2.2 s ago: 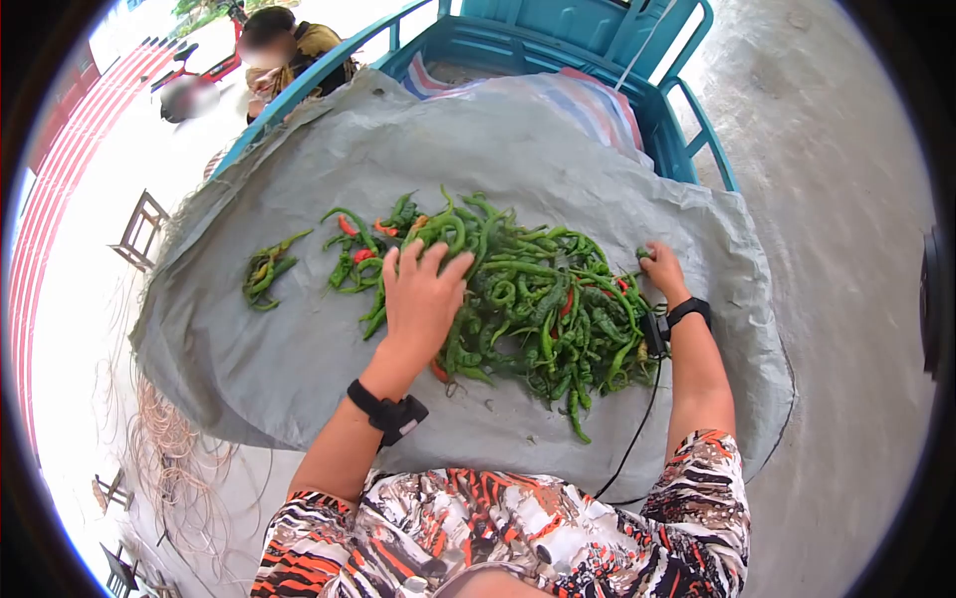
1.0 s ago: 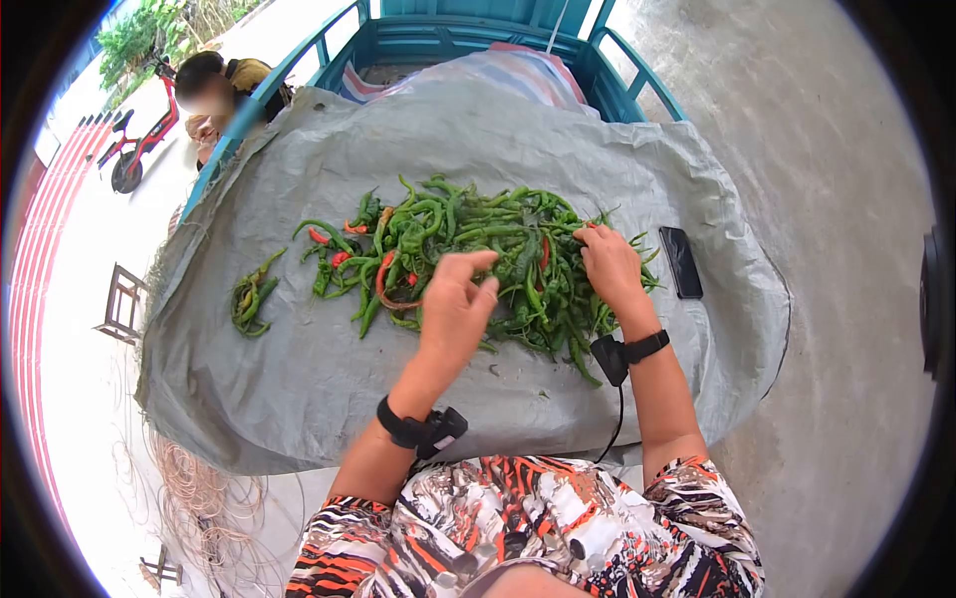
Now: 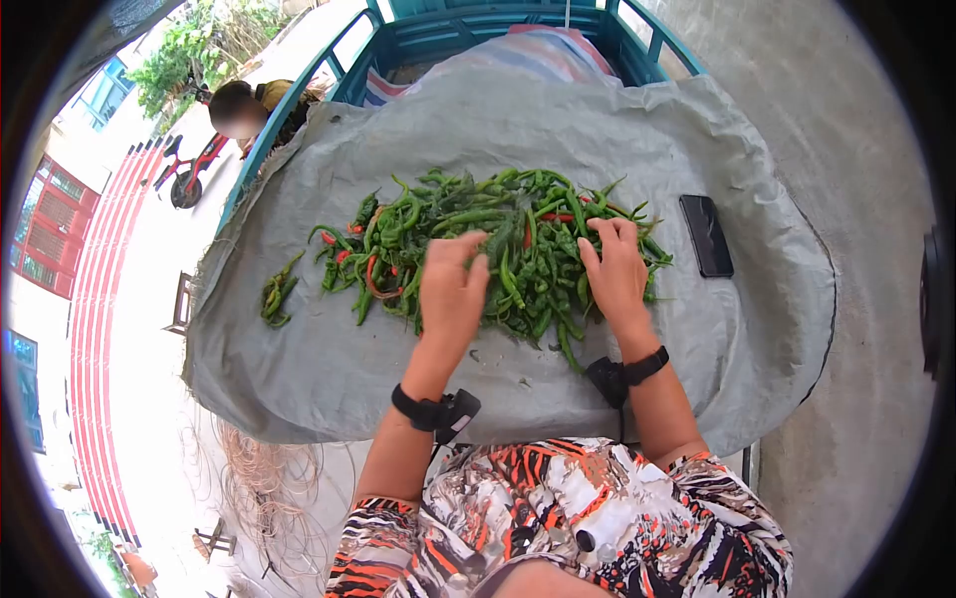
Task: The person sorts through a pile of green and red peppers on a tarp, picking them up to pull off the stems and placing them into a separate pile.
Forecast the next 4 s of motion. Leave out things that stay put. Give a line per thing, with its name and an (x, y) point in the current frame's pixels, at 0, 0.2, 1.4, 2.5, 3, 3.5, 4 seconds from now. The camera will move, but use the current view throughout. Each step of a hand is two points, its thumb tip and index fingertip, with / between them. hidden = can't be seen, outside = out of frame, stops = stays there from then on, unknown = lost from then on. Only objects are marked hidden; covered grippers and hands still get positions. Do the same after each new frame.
yellowish green pepper: hidden hidden hidden (571, 266) (436, 196) stops
wrinkled green pepper: hidden hidden hidden hidden (638, 240) (565, 302) hidden
left hand: (479, 256)/(467, 225) (499, 258)/(493, 230) (526, 266)/(522, 243) (551, 303)/(552, 278) (482, 273)/(475, 243) (543, 291)/(560, 284) (446, 226)/(459, 221)
right hand: (585, 244)/(593, 223) (587, 248)/(588, 233) (568, 263)/(569, 246) (594, 272)/(608, 243) (632, 240)/(638, 226) (570, 316)/(572, 296) (627, 219)/(651, 197)

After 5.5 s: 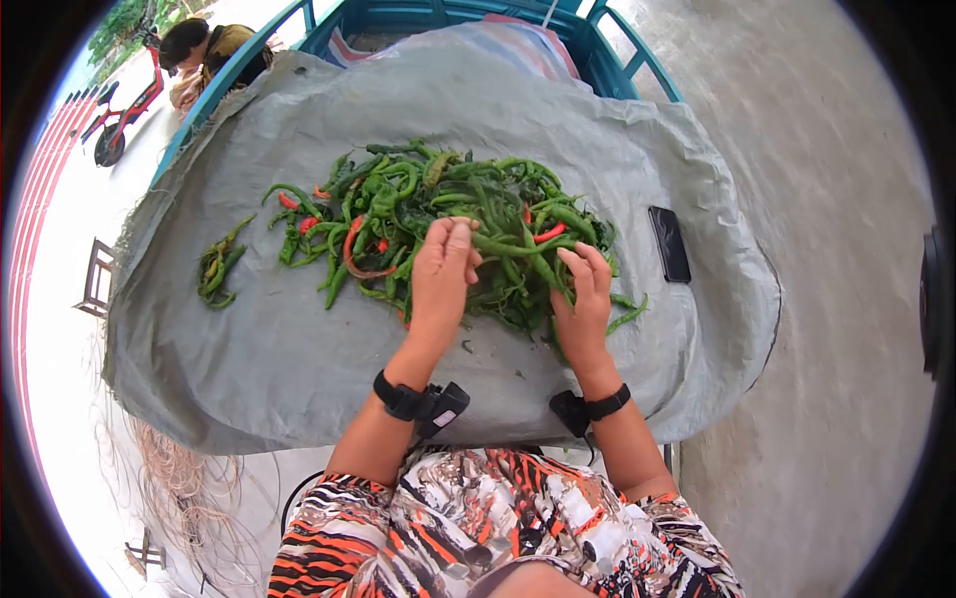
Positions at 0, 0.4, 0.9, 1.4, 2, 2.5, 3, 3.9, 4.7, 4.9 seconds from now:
long red pepper: (550, 233) (550, 233) (550, 233) (550, 233) (566, 235) (585, 228) (608, 248) stops
long thick green pepper: (503, 247) (500, 232) (453, 213) (408, 196) stops
smooth green pepper: hidden (596, 260) (636, 218) hidden hidden hidden hidden hidden hidden hidden
short green pepper: hidden hidden hidden (611, 257) (660, 247) hidden hidden hidden hidden hidden
long thin green pepper: hidden hidden hidden hidden hidden hidden hidden hidden (603, 275) (601, 298)
left hand: (464, 227)/(475, 228) (433, 197)/(458, 191) (503, 199)/(459, 135) (491, 198)/(476, 155) (544, 254)/(546, 242) (560, 234)/(564, 223) (553, 242)/(566, 220) (586, 268)/(596, 247) (573, 290)/(591, 273) (572, 301)/(586, 289)
right hand: (556, 288)/(561, 252) (598, 275)/(601, 258) (644, 257)/(623, 256) (606, 259)/(609, 242) (664, 262)/(674, 248) (600, 235)/(606, 207) (613, 238)/(620, 224) (610, 269)/(613, 251) (621, 277)/(610, 268) (620, 285)/(606, 284)

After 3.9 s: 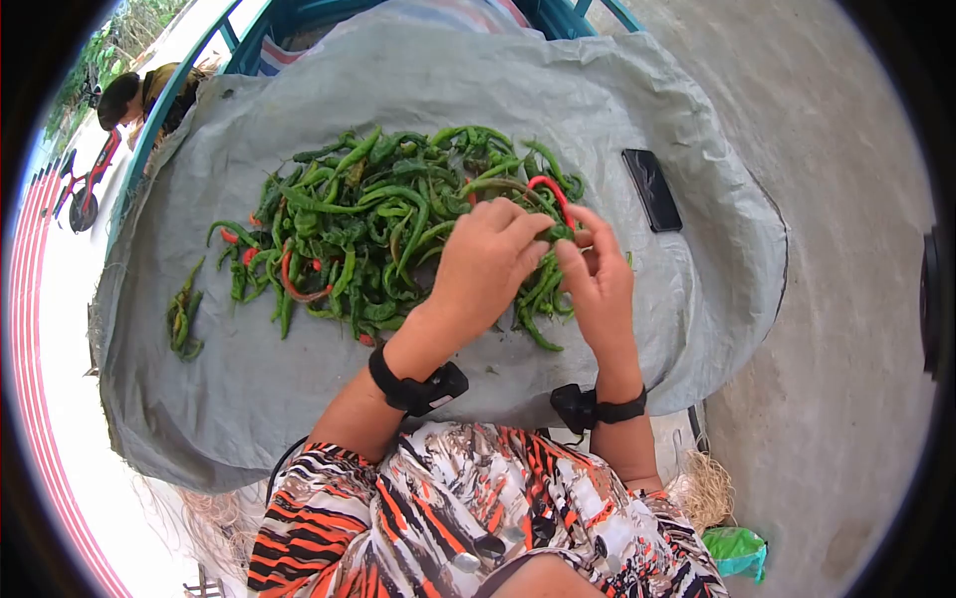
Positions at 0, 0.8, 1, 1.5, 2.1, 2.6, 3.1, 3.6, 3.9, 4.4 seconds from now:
long thin green pepper: hidden (564, 250) (565, 278) (607, 178) (550, 185) hidden hidden hidden hidden hidden
stubby dark green pepper: hidden hidden hidden (500, 223) (529, 213) hidden hidden hidden hidden hidden
wavy light green pepper: hidden hidden hidden hidden (558, 266) (618, 179) hidden hidden hidden hidden
small dark green pepper: hidden hidden hidden hidden hidden (594, 267) (596, 269) (612, 169) hidden hidden
curled light green pepper: hidden hidden hidden hidden hidden hidden hidden (520, 257) (505, 283) (476, 306)
slender green pepper: hidden hidden hidden (616, 289) (616, 289) (616, 289) (616, 289) (616, 289) (589, 259) (635, 256)
left hand: (537, 248)/(545, 221) (530, 274)/(546, 251) (529, 288)/(542, 272) (493, 243)/(486, 216) (516, 222)/(517, 197) (535, 290)/(553, 252) (550, 300)/(554, 292) (527, 258)/(534, 237) (514, 281)/(522, 262) (485, 303)/(492, 278)
right hand: (568, 244)/(571, 220) (586, 248)/(574, 238) (585, 259)/(569, 260) (647, 219)/(644, 202) (570, 264)/(573, 245) (646, 227)/(669, 190) (603, 278)/(608, 259) (621, 196)/(640, 176) (588, 278)/(602, 260) (629, 270)/(642, 248)

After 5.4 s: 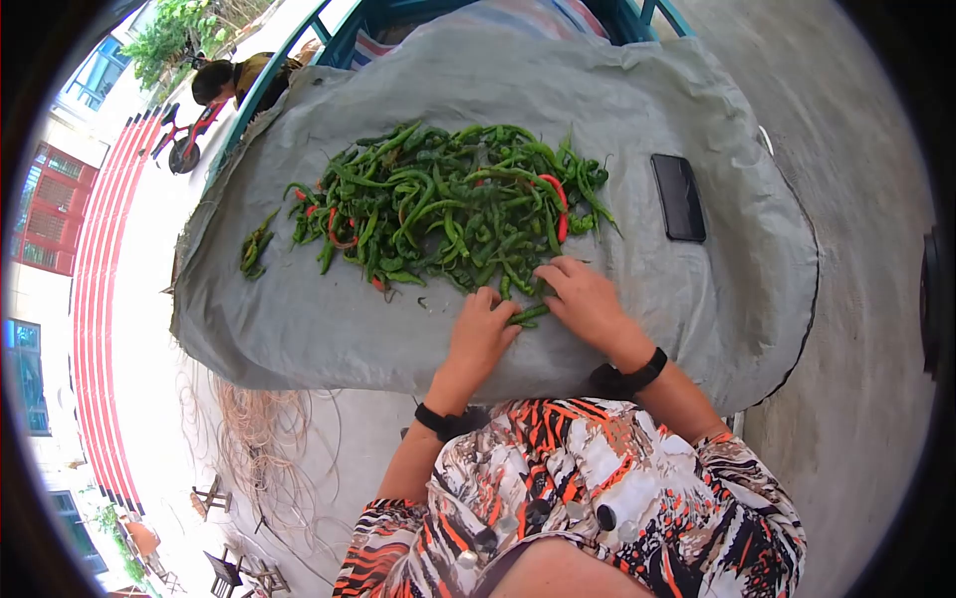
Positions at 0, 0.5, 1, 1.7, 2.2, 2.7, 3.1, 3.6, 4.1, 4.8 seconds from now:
bent green pepper: (527, 314) (529, 293) (515, 243) hidden hidden hidden hidden hidden hidden hidden
left hand: (514, 330)/(516, 309) (512, 304)/(511, 293) (499, 235)/(512, 235) (515, 221)/(515, 193) (501, 233)/(479, 204) (495, 229)/(477, 206) (510, 258)/(501, 228) (442, 233)/(444, 215) (490, 229)/(494, 225) (426, 165)/(423, 125)
right hand: (551, 297)/(544, 275) (579, 243)/(587, 213) (567, 266)/(564, 239) (566, 241)/(570, 212) (593, 203)/(589, 202) (565, 235)/(567, 191) (518, 256)/(509, 226) (567, 168)/(575, 140) (582, 163)/(596, 139) (549, 215)/(560, 175)

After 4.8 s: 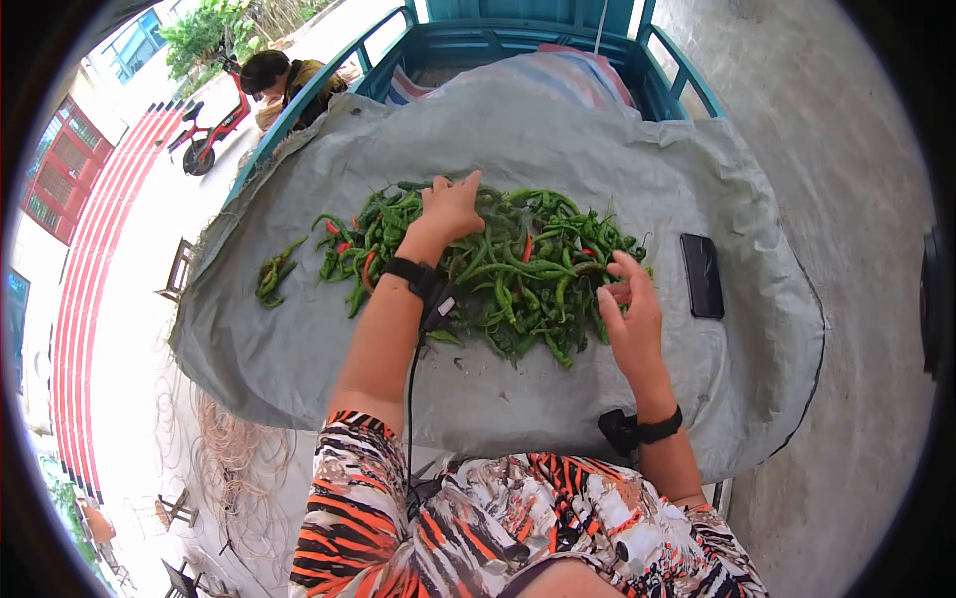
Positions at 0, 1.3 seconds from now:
left hand: (474, 222)/(476, 180) (552, 312)/(554, 283)
right hand: (604, 292)/(618, 255) (600, 291)/(593, 287)

